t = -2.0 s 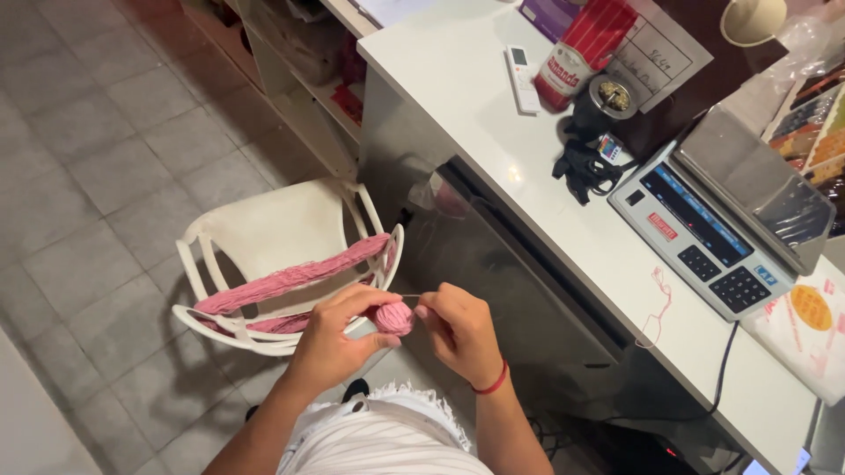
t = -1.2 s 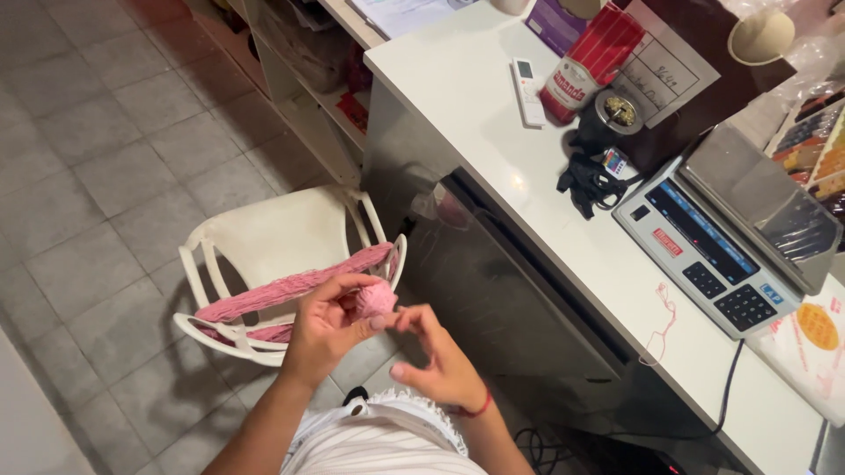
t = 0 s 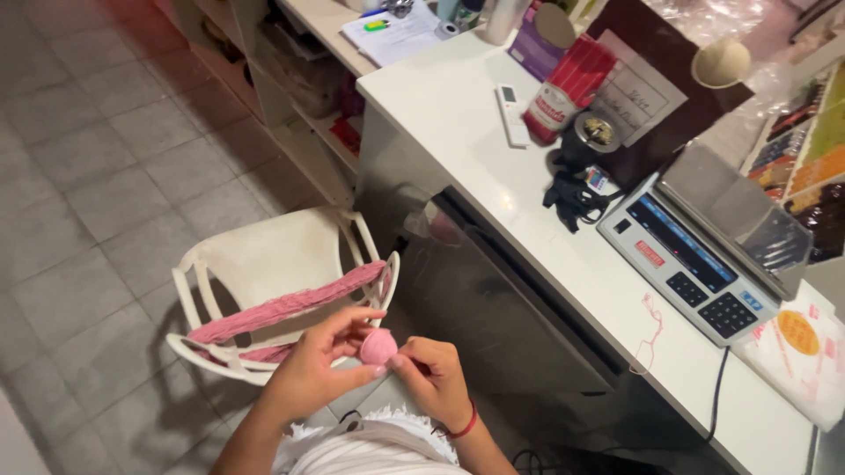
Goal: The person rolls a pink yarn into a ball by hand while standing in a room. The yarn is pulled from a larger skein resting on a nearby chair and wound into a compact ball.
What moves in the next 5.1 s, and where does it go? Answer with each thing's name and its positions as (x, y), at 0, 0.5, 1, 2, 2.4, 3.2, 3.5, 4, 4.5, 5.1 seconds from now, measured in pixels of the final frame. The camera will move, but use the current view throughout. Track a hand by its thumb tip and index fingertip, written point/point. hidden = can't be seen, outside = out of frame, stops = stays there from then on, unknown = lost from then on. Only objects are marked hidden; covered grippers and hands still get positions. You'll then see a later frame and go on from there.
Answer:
pink yarn ball: (378, 348) (385, 360) (382, 326) (384, 339) (385, 334) (389, 330) (382, 332) (359, 300) (349, 272) (399, 258)
left hand: (384, 373)/(386, 317) (386, 382)/(394, 342) (386, 348)/(381, 316) (383, 360)/(388, 326) (385, 358)/(384, 321) (393, 349)/(385, 314) (381, 351)/(385, 319) (356, 316)/(358, 288) (349, 288)/(349, 269) (403, 265)/(402, 242)
right hand: (392, 356)/(400, 373) (404, 341)/(402, 356) (390, 361)/(399, 372) (411, 339)/(411, 349) (394, 342)/(387, 343) (394, 353)/(385, 352) (396, 341)/(404, 355) (361, 308)/(352, 308) (359, 302)/(361, 309) (399, 230)/(401, 249)

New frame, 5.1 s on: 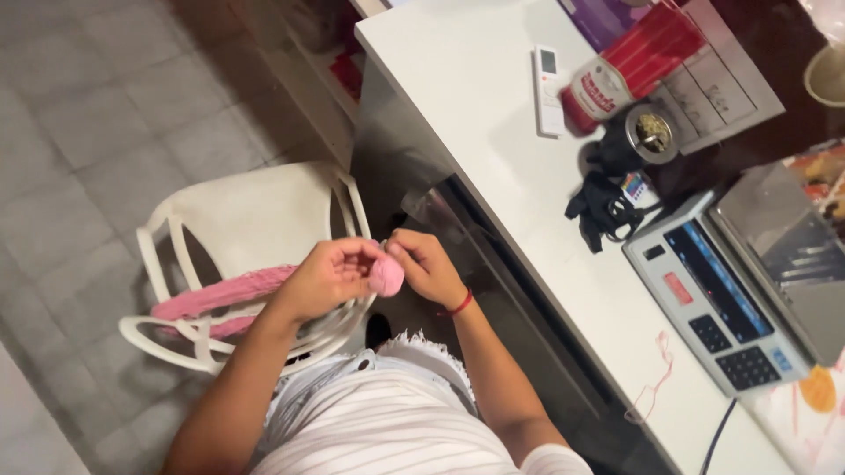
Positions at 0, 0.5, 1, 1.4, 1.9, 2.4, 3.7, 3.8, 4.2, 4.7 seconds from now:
pink yarn ball: (385, 276) (381, 248) (339, 263) (272, 301) (85, 374) outside outside outside outside (20, 197)
left hand: (389, 287)/(391, 254) (387, 260)/(367, 229) (354, 272)/(331, 239) (287, 311)/(256, 281) (99, 386)/(66, 356) outside outside outside outside outside/(50, 186)
right hand: (388, 243)/(389, 263) (386, 216)/(392, 236) (344, 250)/(319, 231) (299, 306)/(265, 291) (143, 420)/(170, 412) outside outside outside outside (66, 221)/(62, 218)

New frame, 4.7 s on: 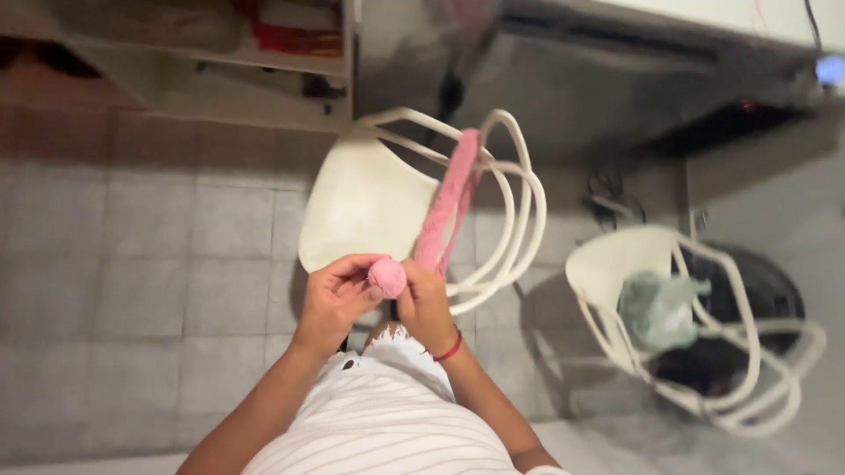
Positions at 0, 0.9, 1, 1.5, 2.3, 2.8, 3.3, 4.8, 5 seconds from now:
pink yarn ball: (387, 278) (412, 382) (413, 393) (459, 337) (571, 318) (598, 304) (595, 280) (598, 177) (604, 156)
left hand: (385, 289)/(383, 260) (406, 399)/(426, 366) (406, 407)/(423, 379) (454, 350)/(460, 320) (568, 326)/(573, 304) (594, 314)/(600, 293) (589, 289)/(594, 266) (603, 188)/(592, 166) (615, 164)/(592, 144)
right hand: (398, 275)/(390, 278) (416, 356)/(425, 373) (428, 356)/(429, 373) (433, 368)/(429, 382) (569, 343)/(569, 348) (594, 342)/(594, 347) (568, 309)/(565, 304) (589, 154)/(587, 164) (578, 165)/(580, 171)

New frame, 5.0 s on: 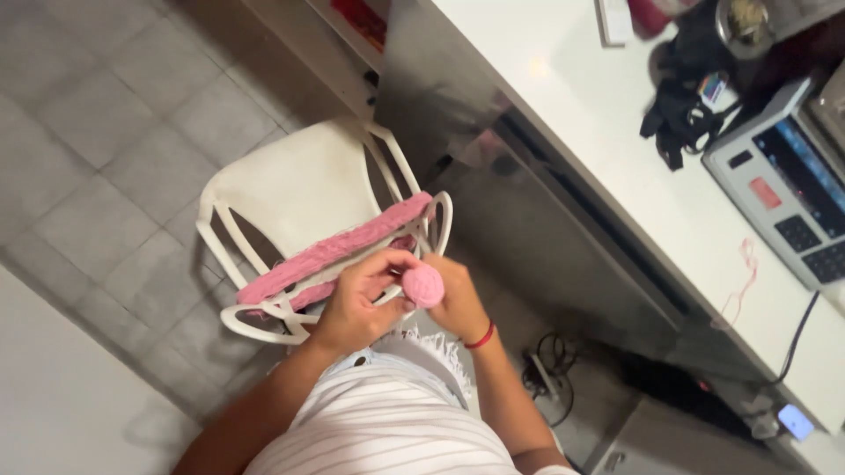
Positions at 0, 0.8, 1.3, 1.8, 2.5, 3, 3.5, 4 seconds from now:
pink yarn ball: (422, 285) (352, 278) (285, 294) (116, 287) outside (82, 361) (176, 381) (258, 433)
left hand: (426, 302)/(422, 264) (355, 290)/(341, 259) (287, 306)/(278, 274) (122, 300)/(105, 270) outside (81, 378)/(84, 345) (174, 394)/(175, 360) (257, 448)/(265, 423)
right hand: (413, 278)/(419, 287) (357, 272)/(365, 277) (301, 256)/(305, 271) (128, 313)/(149, 326) outside/(5, 417) (86, 380)/(95, 396) (173, 407)/(179, 419) (248, 472)/outside

